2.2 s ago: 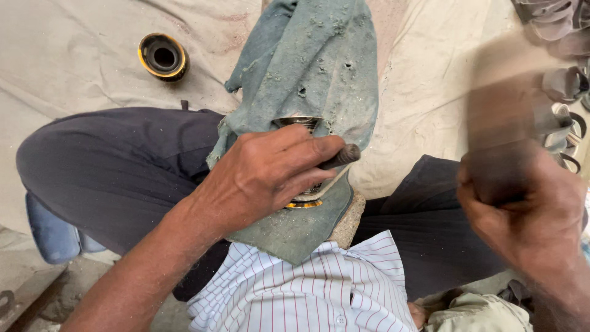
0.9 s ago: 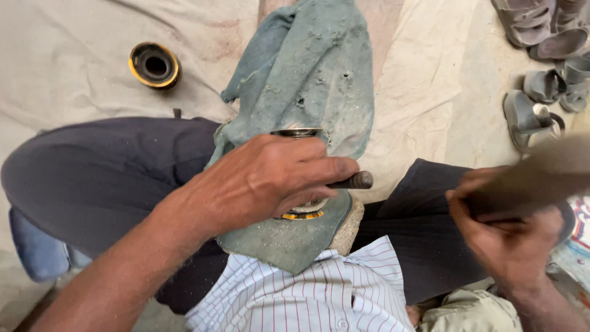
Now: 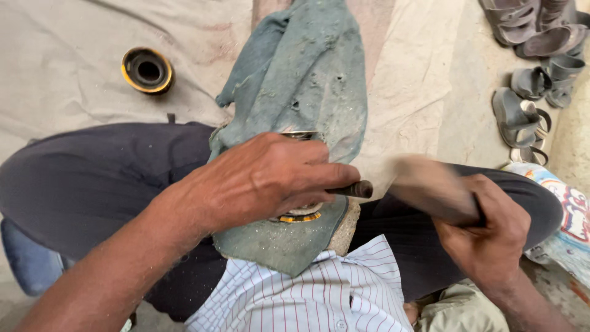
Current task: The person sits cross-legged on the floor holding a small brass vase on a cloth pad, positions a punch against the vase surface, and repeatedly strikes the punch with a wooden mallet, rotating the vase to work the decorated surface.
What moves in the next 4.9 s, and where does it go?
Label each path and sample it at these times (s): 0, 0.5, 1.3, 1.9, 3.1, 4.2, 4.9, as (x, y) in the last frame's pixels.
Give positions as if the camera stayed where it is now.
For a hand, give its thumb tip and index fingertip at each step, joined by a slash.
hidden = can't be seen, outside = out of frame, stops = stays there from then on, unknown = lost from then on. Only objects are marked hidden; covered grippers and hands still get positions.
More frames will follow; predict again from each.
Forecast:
dark metal punch: (351, 189) (352, 191) (346, 168) (349, 171) (355, 183) (352, 189) (291, 128)
wooden mallet stick: (435, 191) (475, 197) (495, 147) (466, 173) (506, 198) (528, 228) (484, 255)
left hand: (328, 205)/(354, 179) (325, 201)/(358, 180) (329, 189)/(346, 155) (332, 192)/(348, 159) (331, 195)/(362, 170) (326, 195)/(363, 177) (296, 154)/(296, 113)
right hand: (439, 207)/(456, 189) (440, 204)/(453, 190) (445, 184)/(457, 173) (447, 194)/(462, 173) (446, 209)/(460, 194) (450, 204)/(482, 196) (373, 231)/(413, 213)

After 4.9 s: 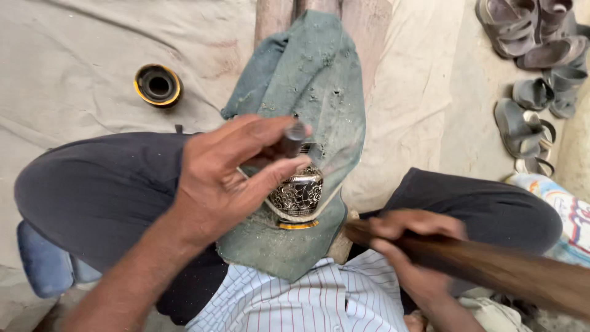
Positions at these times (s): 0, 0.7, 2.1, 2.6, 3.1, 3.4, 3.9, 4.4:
dark metal punch: (291, 141) (258, 168) (263, 166) (263, 163) (266, 166) (269, 168) (268, 160) (297, 152)
wooden mallet stick: (484, 267) (359, 106) (290, 83) (287, 78) (343, 117) (348, 124) (314, 98) (463, 77)
left hand: (296, 166)/(296, 127) (289, 174)/(272, 167) (287, 170)/(267, 161) (289, 169)/(270, 160) (289, 169)/(271, 155) (289, 168)/(271, 163) (292, 169)/(274, 152) (314, 169)/(303, 141)
right hand: (374, 242)/(413, 224) (451, 114)/(423, 67) (412, 125)/(391, 93) (450, 121)/(409, 58) (425, 114)/(399, 57) (444, 119)/(407, 64) (442, 114)/(453, 68) (443, 123)/(463, 76)

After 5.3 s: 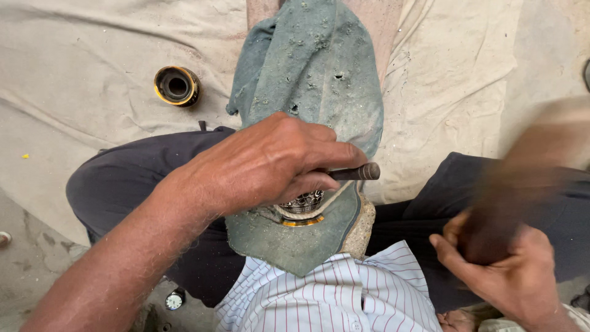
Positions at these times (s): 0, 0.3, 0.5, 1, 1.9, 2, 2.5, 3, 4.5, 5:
dark metal punch: (354, 172) (348, 171) (341, 167) (342, 174) (334, 177) (329, 177) (318, 171) (262, 187) (319, 170) (331, 181)
wooden mallet stick: (516, 184) (422, 204) (536, 202) (547, 202) (508, 173) (425, 180) (442, 155) (431, 115) (467, 163) (464, 165)
left hand: (337, 194)/(359, 162) (332, 189)/(352, 162) (338, 190)/(347, 158) (333, 194)/(345, 164) (325, 196)/(334, 164) (321, 199)/(329, 167) (320, 192)/(314, 162) (288, 197)/(276, 169) (325, 194)/(321, 159) (324, 200)/(331, 170)
right hand: (435, 242)/(451, 230) (452, 217)/(455, 215) (463, 221)/(469, 208) (449, 229)/(466, 203) (464, 229)/(471, 207) (462, 225)/(469, 205) (464, 207)/(478, 187) (412, 198)/(417, 172) (417, 240)/(430, 209) (427, 236)/(447, 204)

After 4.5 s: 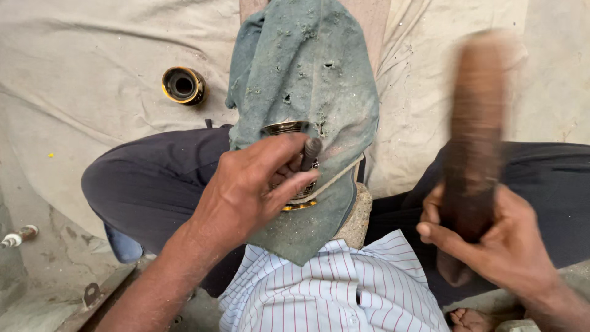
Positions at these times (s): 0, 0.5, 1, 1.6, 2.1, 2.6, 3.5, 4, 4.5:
dark metal punch: (310, 155) (323, 166) (326, 172) (329, 173) (325, 180) (328, 171) (322, 175) (322, 177) (320, 173)
wooden mallet stick: (474, 148) (471, 150) (434, 183) (469, 177) (408, 202) (415, 190) (473, 179) (453, 177) (476, 161)
left hand: (316, 180)/(311, 144) (317, 187)/(322, 154) (314, 190)/(323, 157) (317, 194)/(330, 162) (317, 195)/(330, 165) (322, 189)/(334, 160) (310, 193)/(326, 162) (308, 195)/(324, 165) (307, 191)/(321, 164)
right hand: (422, 232)/(435, 198) (432, 228)/(454, 193) (431, 231)/(448, 206) (425, 236)/(443, 211) (425, 241)/(443, 216) (424, 251)/(433, 231) (455, 200)/(467, 180) (451, 197)/(461, 176) (458, 194)/(463, 165)

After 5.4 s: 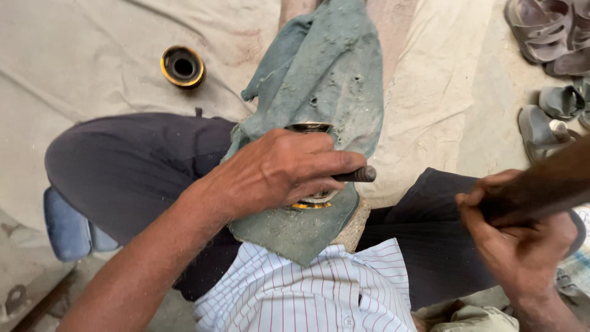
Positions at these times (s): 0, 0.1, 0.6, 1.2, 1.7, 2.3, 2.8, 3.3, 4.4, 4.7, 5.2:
dark metal punch: (355, 174) (349, 177) (345, 179) (302, 135) (306, 125) (305, 136) (310, 135) (309, 136) (313, 135) (314, 138) (331, 131)
wooden mallet stick: (544, 187) (426, 185) (437, 192) (538, 230) (558, 108) (420, 120) (431, 85) (415, 126) (448, 91) (416, 123) (562, 101)
left hand: (340, 191)/(358, 164) (337, 192)/(356, 165) (336, 195)/(357, 164) (314, 157)/(317, 124) (316, 156)/(311, 114) (317, 168)/(314, 132) (316, 163)/(310, 125) (313, 161)/(308, 121) (314, 162)/(311, 131) (315, 164)/(316, 128) (327, 164)/(330, 123)
right hand: (465, 198)/(477, 185) (465, 206)/(471, 183) (471, 208)/(479, 183) (425, 214)/(452, 193) (461, 167)/(478, 146) (498, 141)/(482, 124) (490, 136)/(484, 103) (498, 142)/(486, 110) (480, 142)/(486, 120) (482, 147)/(477, 125) (485, 139)/(510, 100)

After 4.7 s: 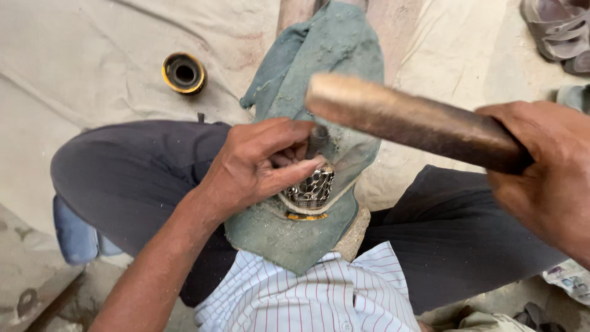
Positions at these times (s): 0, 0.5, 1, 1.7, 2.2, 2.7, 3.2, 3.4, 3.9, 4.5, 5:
dark metal punch: (316, 142) (333, 136) (347, 162) (341, 156) (343, 165) (346, 175) (347, 170) (344, 167) (343, 167) stops
wooden mallet stick: (419, 125) (570, 105) (539, 173) (487, 158) (525, 143) (461, 164) (549, 132) (449, 158) (439, 154) (502, 137) (440, 158)
left hand: (318, 167)/(318, 132) (329, 168)/(332, 128) (339, 187)/(347, 150) (341, 185)/(350, 149) (335, 191)/(345, 154) (333, 195)/(346, 163) (335, 191)/(350, 156) (331, 190)/(345, 156) (331, 190)/(344, 156) (331, 188)/(344, 153) (327, 188)/(337, 156)
right hand: (487, 150)/(482, 129) (490, 143)/(517, 104) (492, 169)/(528, 138) (437, 219)/(456, 204) (449, 220)/(461, 191) (461, 202)/(469, 180) (466, 193)/(477, 178) (466, 191)/(475, 171) (464, 188)/(472, 166) (467, 188)/(476, 165) (479, 186)/(486, 165)

